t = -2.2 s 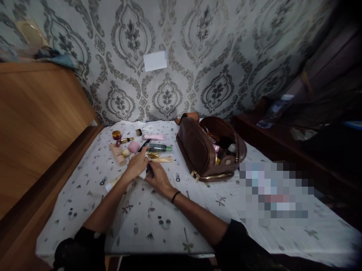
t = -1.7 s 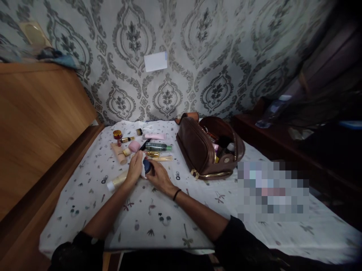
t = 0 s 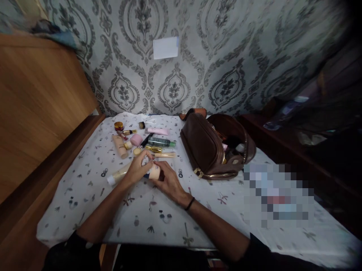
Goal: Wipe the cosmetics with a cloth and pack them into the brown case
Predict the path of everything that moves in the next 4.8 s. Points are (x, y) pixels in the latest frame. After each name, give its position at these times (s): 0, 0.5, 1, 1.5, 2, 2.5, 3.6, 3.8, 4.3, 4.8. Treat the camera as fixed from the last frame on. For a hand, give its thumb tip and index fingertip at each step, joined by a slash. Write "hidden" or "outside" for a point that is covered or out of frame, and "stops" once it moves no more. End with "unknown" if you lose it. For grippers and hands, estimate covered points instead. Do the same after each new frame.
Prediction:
white wiping cloth: (146, 161) (149, 163) (147, 159) (151, 160) (155, 161) (157, 163) (160, 160) (162, 159) (159, 158) (153, 161)
peach jar with blue lid: (154, 172) (156, 174) (158, 167) (162, 166) (163, 167) (163, 166) (166, 164) (167, 163) (169, 156) (171, 160)
left hand: (152, 160)/(151, 160) (158, 162)/(160, 162) (155, 154)/(157, 159) (155, 159)/(154, 155) (156, 160)/(159, 156) (148, 166)/(161, 162) (153, 166)/(165, 164) (158, 167)/(169, 164) (155, 166)/(166, 164) (151, 162)/(157, 159)
right hand: (152, 178)/(151, 163) (152, 181)/(153, 165) (156, 174)/(157, 160) (154, 172)/(159, 159) (158, 172)/(159, 158) (160, 171)/(160, 156) (165, 161)/(165, 162) (168, 158)/(164, 159) (175, 154)/(168, 155) (177, 155)/(168, 158)

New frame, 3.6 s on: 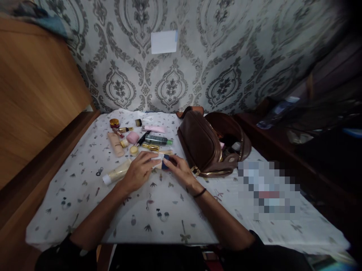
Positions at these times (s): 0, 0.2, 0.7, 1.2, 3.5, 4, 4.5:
white wiping cloth: (158, 158) (159, 157) (157, 156) (150, 159) hidden (161, 171) (162, 166)
peach jar with blue lid: (163, 162) (165, 161) (166, 154) (168, 158) hidden hidden hidden
left hand: (151, 164)/(163, 162) (155, 166)/(167, 162) (152, 164)/(164, 162) (149, 161)/(154, 158) unknown
right hand: (163, 160)/(162, 160) (166, 156)/(161, 157) (172, 152)/(165, 153) (175, 153)/(165, 156) (205, 120)/(202, 118) (203, 122)/(203, 119) (214, 102)/(212, 104)

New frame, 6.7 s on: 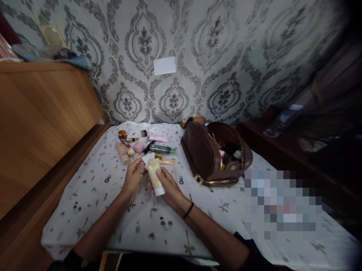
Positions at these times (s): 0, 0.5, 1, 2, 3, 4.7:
white wiping cloth: (145, 162) (143, 166) (159, 183) (184, 175) hidden hidden
cream tube with white cap: (156, 176) (155, 174) (167, 162) (262, 123) (225, 123) hidden
left hand: (146, 161)/(149, 162) (146, 167)/(143, 162) (158, 179)/(162, 177) (184, 166)/(184, 164) (204, 149)/(214, 144) (205, 150)/(214, 145)
right hand: (155, 170)/(152, 170) (157, 170)/(155, 168) (172, 161)/(170, 157) (300, 118)/(292, 110) (250, 117)/(248, 103) unknown

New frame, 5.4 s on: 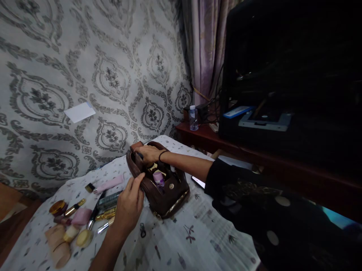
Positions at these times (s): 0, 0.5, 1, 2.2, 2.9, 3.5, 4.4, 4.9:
white wiping cloth: hidden hidden hidden hidden hidden hidden (52, 245) (78, 243)
pink tube: (109, 184) (109, 184) (109, 184) (109, 184) (109, 184) (102, 188) outside outside
left hand: (139, 187)/(145, 174) (139, 187)/(145, 174) (139, 188)/(145, 173) (101, 224)/(110, 216) (94, 239)/(102, 234) (97, 244)/(97, 232) (54, 244)/(50, 236) (77, 243)/(81, 231)
right hand: (142, 162)/(135, 155) (143, 163)/(137, 157) (144, 163)/(134, 154) (140, 151)/(139, 152) (115, 195)/(114, 192) (116, 186)/(113, 181) (116, 253)/(112, 241) (98, 196)/(100, 192)

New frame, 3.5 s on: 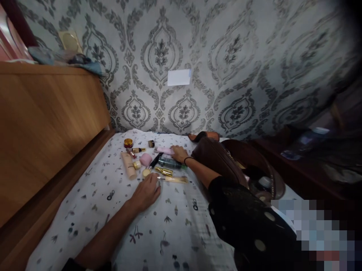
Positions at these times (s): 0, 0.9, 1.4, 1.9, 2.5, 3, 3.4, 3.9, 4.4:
white wiping cloth: hidden (137, 166) (152, 177) (144, 171) (135, 164) (146, 174) (151, 177) (153, 181) (153, 178)
pink tube: (165, 151) (165, 198) (167, 199) (167, 199) (167, 199) (166, 196) (170, 196) (175, 197) (185, 201)
black tube with silver tip: (156, 160) (156, 160) (156, 160) (155, 159) (155, 185) (156, 202) stops
left hand: (157, 187)/(160, 179) (138, 166)/(137, 159) (152, 177)/(155, 171) (152, 178)/(156, 170) (137, 164)/(135, 157) (148, 174)/(150, 168) (152, 177)/(155, 172) (149, 181)/(158, 176) (158, 189)/(172, 182)
right hand: (173, 155)/(171, 150) (172, 204)/(170, 193) (163, 154)/(163, 152) (158, 147)/(161, 147) (171, 185)/(167, 182) (174, 201)/(170, 188) (174, 200)/(171, 189) (175, 206)/(176, 186) (177, 204)/(177, 184)

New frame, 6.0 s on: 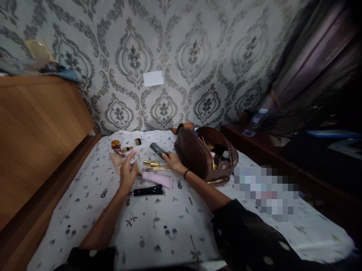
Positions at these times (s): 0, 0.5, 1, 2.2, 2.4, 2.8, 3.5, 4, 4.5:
white wiping cloth: (135, 159) (142, 161) hidden (167, 177) (156, 168) (139, 161) (150, 167) (167, 179) (139, 163)
green bottle: (159, 151) (154, 175) (153, 173) (159, 163) (161, 176) (158, 176) (161, 179) (158, 165) (155, 180)
left hand: (135, 160)/(136, 153) (143, 161)/(146, 159) unknown
right hand: (161, 153)/(164, 159) (160, 176)/(161, 184) (158, 180)/(157, 180) (166, 168)/(164, 176) (163, 170)/(161, 182) (163, 172)/(164, 188) (163, 171)/(158, 182) (167, 167)/(161, 176) (161, 179)/(157, 187)

